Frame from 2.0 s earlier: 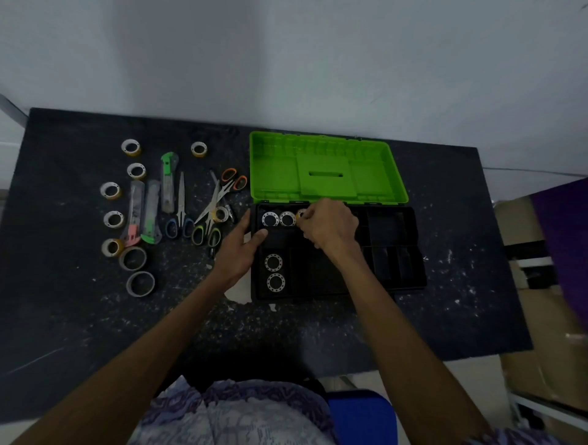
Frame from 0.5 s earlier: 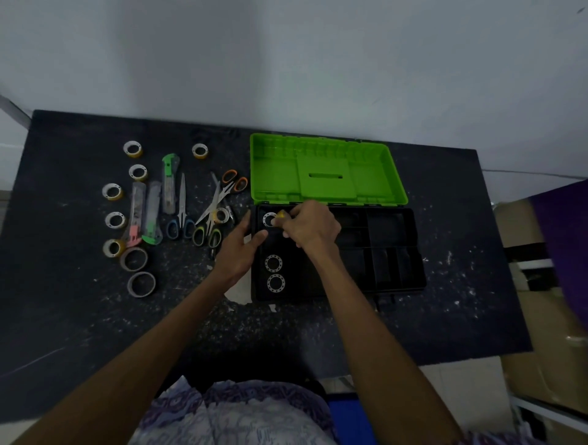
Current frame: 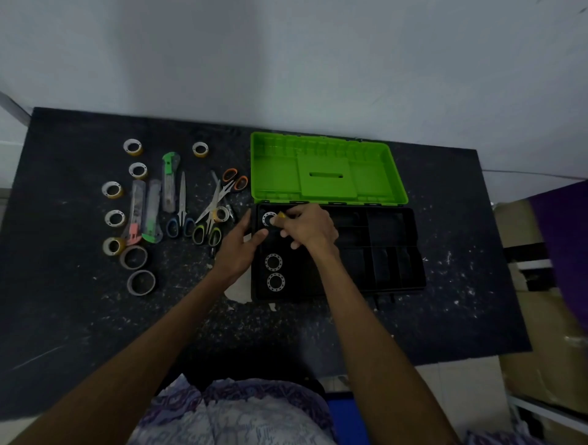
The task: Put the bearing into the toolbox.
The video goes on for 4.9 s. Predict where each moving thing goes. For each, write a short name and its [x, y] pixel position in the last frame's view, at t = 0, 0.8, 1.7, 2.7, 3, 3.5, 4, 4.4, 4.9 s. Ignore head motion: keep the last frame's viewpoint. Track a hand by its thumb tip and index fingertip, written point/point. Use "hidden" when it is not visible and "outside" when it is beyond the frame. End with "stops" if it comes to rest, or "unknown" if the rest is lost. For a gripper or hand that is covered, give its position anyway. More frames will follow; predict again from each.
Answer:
small yellow tape roll: [200, 149] [200, 149] [200, 149] [200, 149] [200, 149] [200, 149] [200, 149] [195, 152] [259, 178]
left hand: [266, 229]/[258, 208] [264, 230]/[254, 209] [265, 231]/[252, 208] [264, 231]/[254, 208] [264, 230]/[253, 207] [247, 222]/[244, 206] [173, 191]/[176, 175] [177, 193]/[170, 156] [255, 220]/[242, 196]
right hand: [274, 214]/[283, 221] [291, 203]/[292, 214] [291, 206]/[293, 208] [294, 213]/[295, 209] [311, 207]/[310, 207] [271, 177]/[269, 176] [202, 168]/[205, 148] [196, 157]/[192, 144] [252, 185]/[260, 170]

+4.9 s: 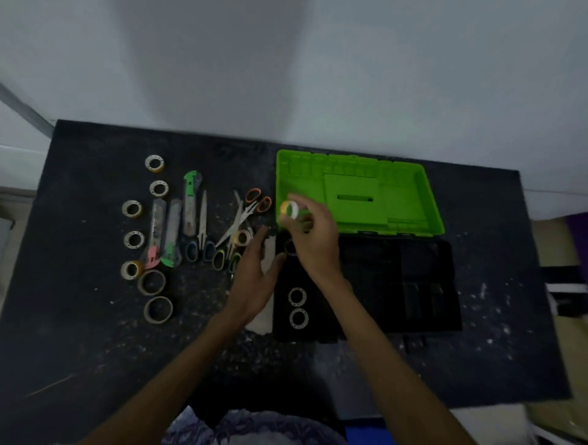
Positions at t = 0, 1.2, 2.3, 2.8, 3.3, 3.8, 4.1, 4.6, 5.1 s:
small yellow tape roll: [290, 209] [353, 251] stops
small yellow tape roll: [243, 238] [243, 238] [242, 231] [308, 236] [378, 251] [370, 251] stops
left hand: [283, 253]/[269, 224] [280, 270]/[273, 248] [252, 232]/[242, 226] [306, 238]/[315, 240] [309, 272]/[322, 251] [304, 279]/[313, 258] [300, 283]/[315, 258] [152, 273]/[152, 247] [121, 264]/[118, 240]
right hand: [282, 216]/[291, 199] [309, 234]/[309, 223] [274, 228]/[278, 207] [305, 248]/[313, 226] [376, 256]/[386, 246] [376, 251]/[380, 248] [354, 249]/[355, 240] [192, 243]/[189, 236] [136, 247]/[130, 225]

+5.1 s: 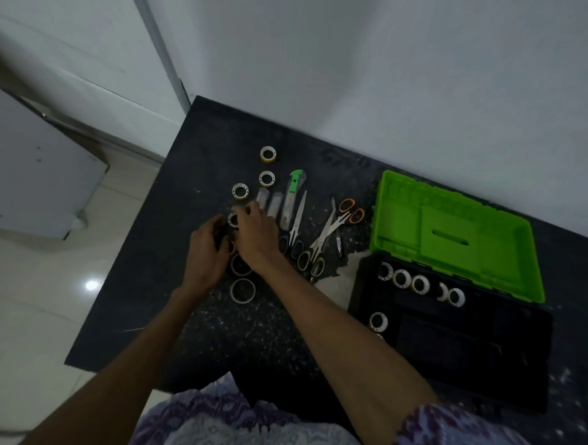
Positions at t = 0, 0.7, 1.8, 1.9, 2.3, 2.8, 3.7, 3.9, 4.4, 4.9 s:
small yellow tape roll: [235, 219] [339, 230] [476, 301] stops
small yellow tape roll: [231, 249] [231, 249] [231, 249] [231, 249] [231, 249] [231, 249] [231, 241] [291, 252] [474, 341] [504, 366]
left hand: [225, 241]/[224, 218] [319, 246]/[320, 228] [377, 296]/[370, 272] [378, 296]/[371, 272] [331, 299]/[336, 284] [217, 301]/[213, 280] [220, 261]/[223, 241] [273, 268]/[277, 247] [470, 398]/[447, 322] [482, 403]/[454, 325]
right hand: [237, 228]/[237, 207] [333, 238]/[342, 221] [480, 320]/[498, 298] [483, 321]/[498, 301] [417, 299]/[416, 286] [255, 282]/[253, 267] [233, 244]/[235, 226] [282, 260]/[294, 238] [475, 353]/[491, 333] [510, 376]/[530, 361]

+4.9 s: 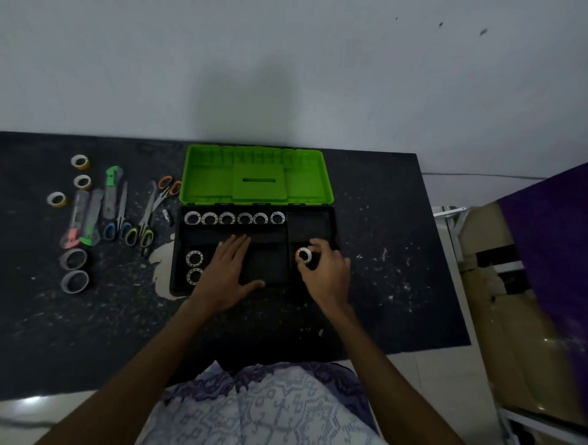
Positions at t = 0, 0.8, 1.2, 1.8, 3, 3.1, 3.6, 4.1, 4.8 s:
small yellow tape roll: [83, 183] [83, 183] [83, 183] [82, 179] [235, 238] [258, 244] [302, 267] [304, 272] [302, 272]
left hand: [266, 281]/[247, 237] [173, 238]/[173, 221] [65, 219]/[62, 212] [84, 186]/[70, 181] [241, 238]/[232, 230] [266, 246]/[257, 237] [305, 274]/[301, 258] [304, 275]/[306, 259] [80, 254]/[86, 241]
right hand: [299, 258]/[312, 242] [204, 219]/[198, 208] [114, 201]/[118, 187] [93, 188]/[114, 166] [238, 247]/[240, 225] [270, 249]/[274, 226] [327, 254]/[328, 238] [327, 254]/[328, 237] [148, 226]/[140, 212]

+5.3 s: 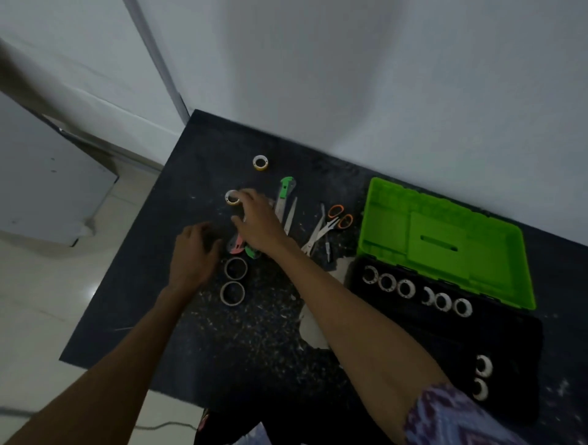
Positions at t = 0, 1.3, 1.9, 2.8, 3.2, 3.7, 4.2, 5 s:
small yellow tape roll: [233, 197] [405, 301] [524, 382] [503, 366] [507, 369] stops
left hand: [219, 244]/[209, 230] [394, 319]/[388, 290] [467, 408]/[460, 339] [456, 399]/[459, 337] [454, 400]/[463, 340] [359, 295]/[357, 278] [246, 224]/[240, 212] [264, 172]/[259, 156]
right hand: [234, 216]/[233, 195] [404, 312]/[412, 296] [526, 397]/[540, 380] [509, 383]/[516, 367] [523, 393]/[525, 373] [424, 303]/[420, 285] [297, 219]/[301, 201] [272, 178]/[284, 161]

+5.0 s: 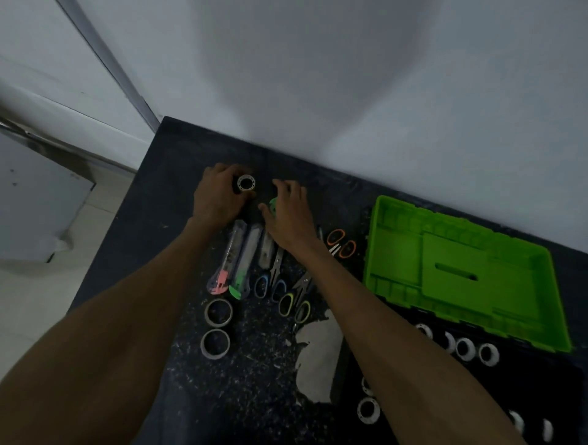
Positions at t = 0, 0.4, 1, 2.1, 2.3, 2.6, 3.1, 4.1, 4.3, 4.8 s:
small yellow tape roll: [245, 184] [309, 254] [456, 417] outside outside outside outside outside outside hidden
large dark tape roll: [215, 343] [215, 343] [215, 343] [215, 343] [215, 343] [215, 343] [223, 345] [331, 321] [414, 337] [532, 379]
left hand: [254, 194]/[247, 173] [289, 233]/[289, 236] [478, 438]/[467, 427] outside outside outside [225, 380]/[211, 360] [310, 375]/[302, 346] [396, 404]/[384, 351] [414, 410]/[406, 356]
right hand: [263, 202]/[278, 180] [298, 252]/[307, 224] outside/[470, 415] outside outside [452, 433]/[447, 411] [278, 369]/[274, 351] [329, 357]/[342, 330] [417, 374]/[434, 350] [539, 401]/[558, 394]

